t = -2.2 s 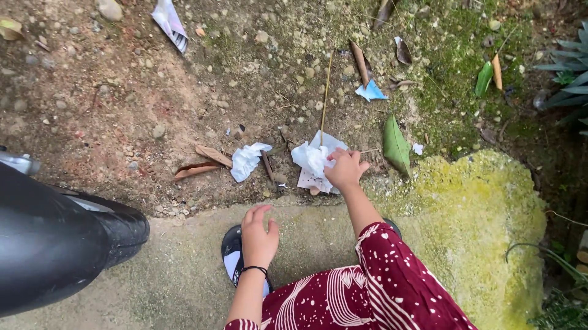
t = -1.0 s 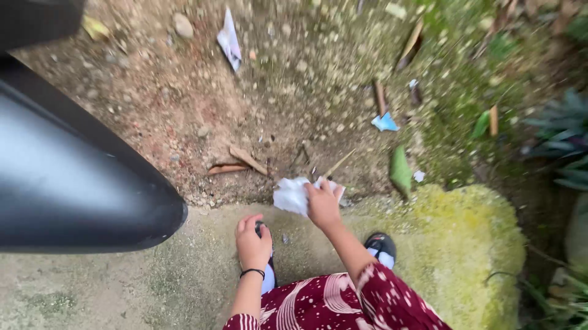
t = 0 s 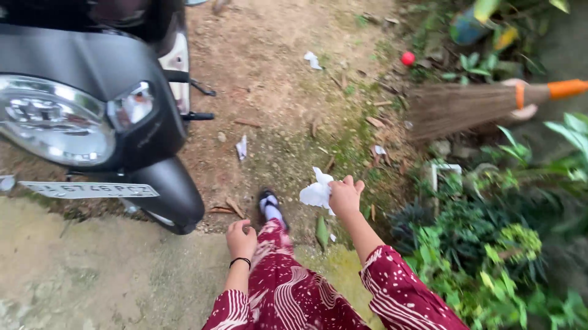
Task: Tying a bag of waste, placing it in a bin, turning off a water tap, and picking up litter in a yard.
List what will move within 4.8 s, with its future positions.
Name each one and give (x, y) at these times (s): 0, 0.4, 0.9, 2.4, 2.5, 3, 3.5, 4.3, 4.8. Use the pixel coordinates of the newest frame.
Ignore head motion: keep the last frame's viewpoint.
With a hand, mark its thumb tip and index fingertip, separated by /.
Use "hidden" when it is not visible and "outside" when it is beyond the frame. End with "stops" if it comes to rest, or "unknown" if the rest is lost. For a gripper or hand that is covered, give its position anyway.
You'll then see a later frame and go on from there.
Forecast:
large crumpled white tissue: (317, 192) (281, 170) (264, 161) (294, 135) (308, 123) (368, 67) (347, 80) (366, 87) (360, 113)
printed white and lilac paper wrapper: (242, 148) (242, 148) (242, 148) (254, 131) (270, 123) (322, 84) (319, 74) (312, 73) (318, 123)
thin yellowish twig: (337, 206) (313, 168) (286, 126) (286, 126) (286, 126) hidden hidden hidden hidden
left hand: (250, 227)/(248, 220) (239, 187)/(237, 183) (264, 179)/(257, 175) (248, 141)/(249, 143) (261, 131)/(262, 132) (310, 78)/(311, 80) (311, 69)/(312, 69) (304, 70)/(301, 69) (307, 117)/(308, 119)
right hand: (334, 195)/(329, 187) (291, 165)/(288, 159) (271, 158)/(267, 155) (306, 134)/(302, 130) (321, 124)/(316, 118) (381, 73)/(378, 66) (358, 86)/(356, 79) (377, 93)/(375, 87) (373, 117)/(371, 111)

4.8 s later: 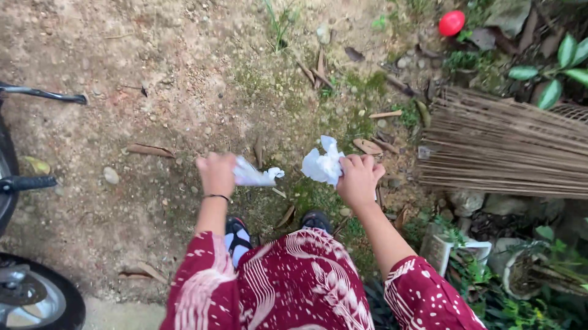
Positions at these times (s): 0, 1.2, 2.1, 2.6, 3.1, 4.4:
large crumpled white tissue: (322, 163) (405, 193) hidden hidden hidden hidden
printed white and lilac paper wrapper: (250, 174) (305, 174) hidden hidden hidden hidden
left hand: (231, 163)/(234, 164) (279, 155)/(279, 155) unknown
right hand: (345, 174)/(342, 163) (417, 205)/(414, 187) unknown

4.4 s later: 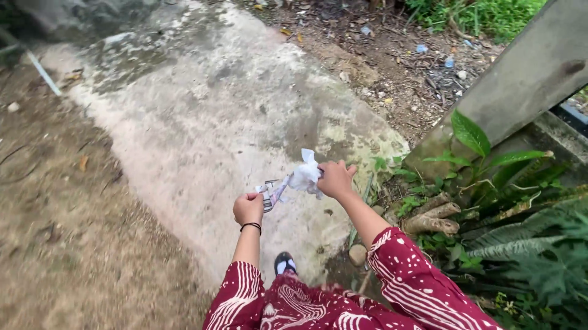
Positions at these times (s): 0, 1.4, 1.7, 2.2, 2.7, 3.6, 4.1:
large crumpled white tissue: (306, 175) outside outside outside outside outside hidden
printed white and lilac paper wrapper: (275, 192) outside outside outside outside hidden hidden
left hand: (259, 195)/(257, 197) outside/(296, 1) outside outside outside outside outside
right hand: (323, 178)/(318, 171) outside outside outside outside outside outside

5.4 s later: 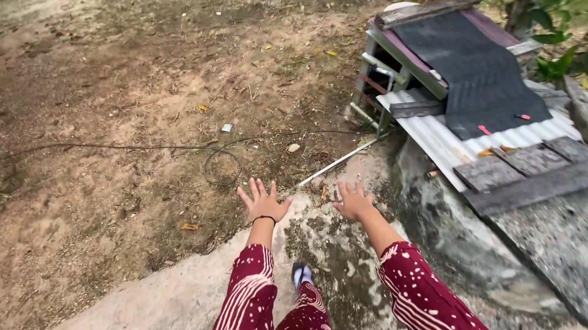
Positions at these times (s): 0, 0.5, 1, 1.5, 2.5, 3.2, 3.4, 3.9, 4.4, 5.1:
dark blue tap handle: hidden hidden hidden (371, 75) (371, 75) (376, 64) (376, 64) (377, 55) (377, 55) hidden
left hand: (292, 198)/(272, 181) (324, 114)/(309, 103) (336, 91)/(324, 84) (370, 86)/(365, 79) (364, 106)/(366, 108) (365, 95)/(369, 96) (362, 99)/(364, 98) (365, 89)/(365, 91) (373, 73)/(375, 78) (351, 78)/(348, 59)
right hand: (332, 203)/(339, 179) (356, 133)/(363, 115) (363, 99)/(364, 91) (363, 101)/(365, 102) (366, 110)/(364, 112) (366, 83)/(363, 88) (363, 88)/(365, 92) (365, 88)/(358, 95) (379, 71)/(374, 78) (356, 73)/(351, 59)

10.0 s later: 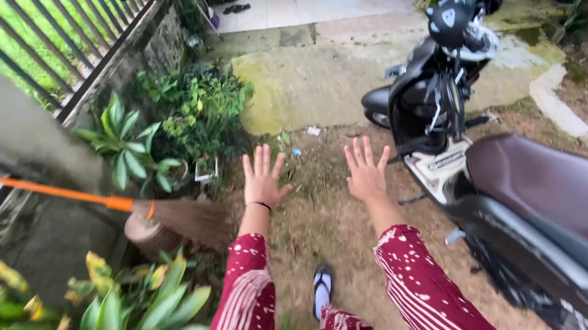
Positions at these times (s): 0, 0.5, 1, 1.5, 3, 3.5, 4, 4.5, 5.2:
left hand: (291, 187)/(281, 151) (261, 103)/(261, 108) (289, 56)/(290, 57) (304, 16)/outside outside outside outside outside outside
right hand: (347, 181)/(345, 147) (319, 95)/(319, 93) (328, 50)/(327, 50) (338, 21)/(328, 7) outside outside outside outside outside

